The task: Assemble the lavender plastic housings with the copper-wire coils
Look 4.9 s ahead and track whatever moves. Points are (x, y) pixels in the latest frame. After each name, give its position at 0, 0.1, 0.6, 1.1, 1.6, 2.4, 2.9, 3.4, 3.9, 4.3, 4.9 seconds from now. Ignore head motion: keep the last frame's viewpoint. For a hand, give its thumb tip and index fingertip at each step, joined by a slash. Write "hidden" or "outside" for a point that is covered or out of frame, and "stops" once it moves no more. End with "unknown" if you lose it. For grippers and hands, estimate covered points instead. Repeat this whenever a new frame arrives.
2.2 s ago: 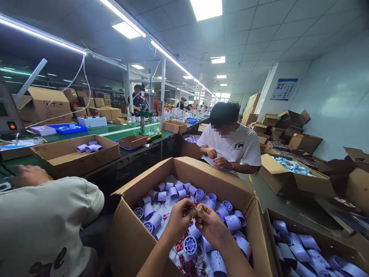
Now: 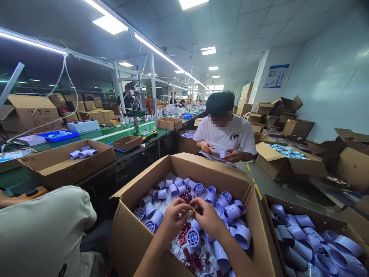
left hand: (192, 211)/(196, 212) (192, 213)/(195, 213) (194, 210)/(194, 208) (190, 204)/(192, 209) (187, 215)/(195, 209) (190, 204)/(194, 202) (202, 206)/(202, 205) (199, 202)/(195, 200) (196, 195)/(190, 197) (192, 196)/(188, 199) (191, 210)/(195, 216)
right hand: (189, 211)/(189, 209) (190, 207)/(190, 210) (191, 211)/(187, 205) (186, 212)/(185, 210) (189, 210)/(191, 209) (197, 201)/(201, 206) (196, 204)/(198, 194) (189, 206)/(193, 203) (190, 206)/(196, 207) (185, 210)/(190, 206) (193, 206)/(196, 205)

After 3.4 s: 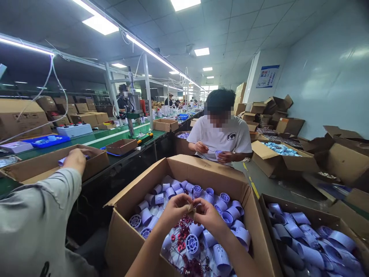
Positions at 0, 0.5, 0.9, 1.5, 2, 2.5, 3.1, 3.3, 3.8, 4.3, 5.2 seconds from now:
left hand: (196, 208)/(192, 205) (193, 200)/(187, 202) (189, 202)/(185, 205) (189, 217)/(193, 223) (187, 208)/(188, 207) (197, 206)/(198, 214) (194, 207)/(196, 213) (198, 209)/(193, 214) (194, 223)/(194, 213) (191, 226)/(189, 208) (201, 262)/(198, 245)
right hand: (186, 213)/(191, 208) (187, 212)/(193, 212) (183, 217)/(187, 212) (191, 212)/(194, 210) (193, 212)/(196, 215) (193, 213)/(198, 221) (189, 212)/(193, 205) (191, 212)/(192, 206) (187, 220)/(189, 209) (188, 215)/(191, 206) (204, 205)/(198, 206)

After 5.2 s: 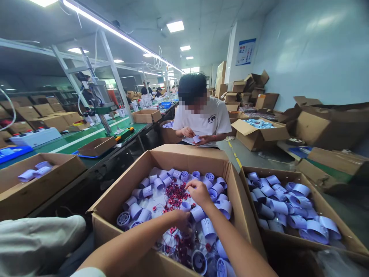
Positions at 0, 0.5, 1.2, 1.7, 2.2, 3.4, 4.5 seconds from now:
lavender plastic housing: (185, 208) (183, 212) (175, 183) (180, 202) (171, 198) (171, 181) (171, 182)
red copper-wire coil: hidden hidden (192, 188) (195, 177) (196, 180) (186, 186) (182, 189)
left hand: (192, 238)/(189, 224) (183, 217)/(182, 208) (179, 194)/(177, 173) (180, 220)/(192, 195) (171, 213)/(182, 192) (177, 186)/(172, 173) (174, 184)/(171, 173)
right hand: (189, 189)/(183, 191) (180, 205)/(181, 200) (189, 194)/(192, 192) (196, 178)/(195, 175) (196, 181)/(194, 180) (181, 190)/(181, 187) (179, 191)/(177, 189)

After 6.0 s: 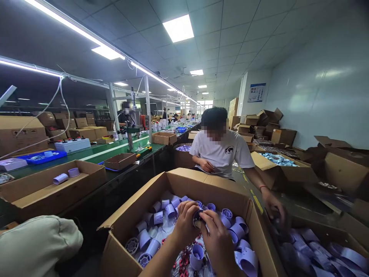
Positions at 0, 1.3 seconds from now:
lavender plastic housing: (197, 219) (199, 229)
red copper-wire coil: (198, 219) (200, 228)
left hand: (195, 216)/(200, 210) (198, 227)/(203, 220)

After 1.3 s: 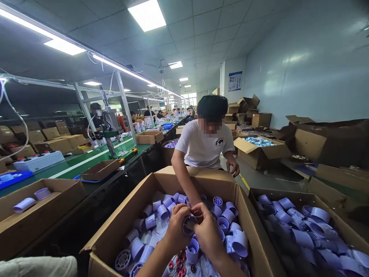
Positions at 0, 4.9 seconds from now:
lavender plastic housing: (189, 225) (195, 212)
red copper-wire coil: (190, 225) (194, 211)
right hand: (191, 219)/(190, 213) (191, 196)/(198, 209)

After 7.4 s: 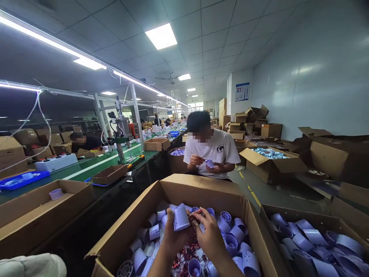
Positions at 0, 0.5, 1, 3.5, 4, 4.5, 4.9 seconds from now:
lavender plastic housing: (180, 218) (178, 221) hidden hidden hidden outside (168, 245)
red copper-wire coil: (191, 216) (188, 217) (205, 208) hidden hidden hidden hidden
right hand: (196, 223)/(190, 216) (193, 223)/(188, 219) (203, 211)/(204, 210) (207, 210)/(208, 209) (207, 209)/(207, 207) (204, 207)/(206, 206) (203, 209)/(203, 209)

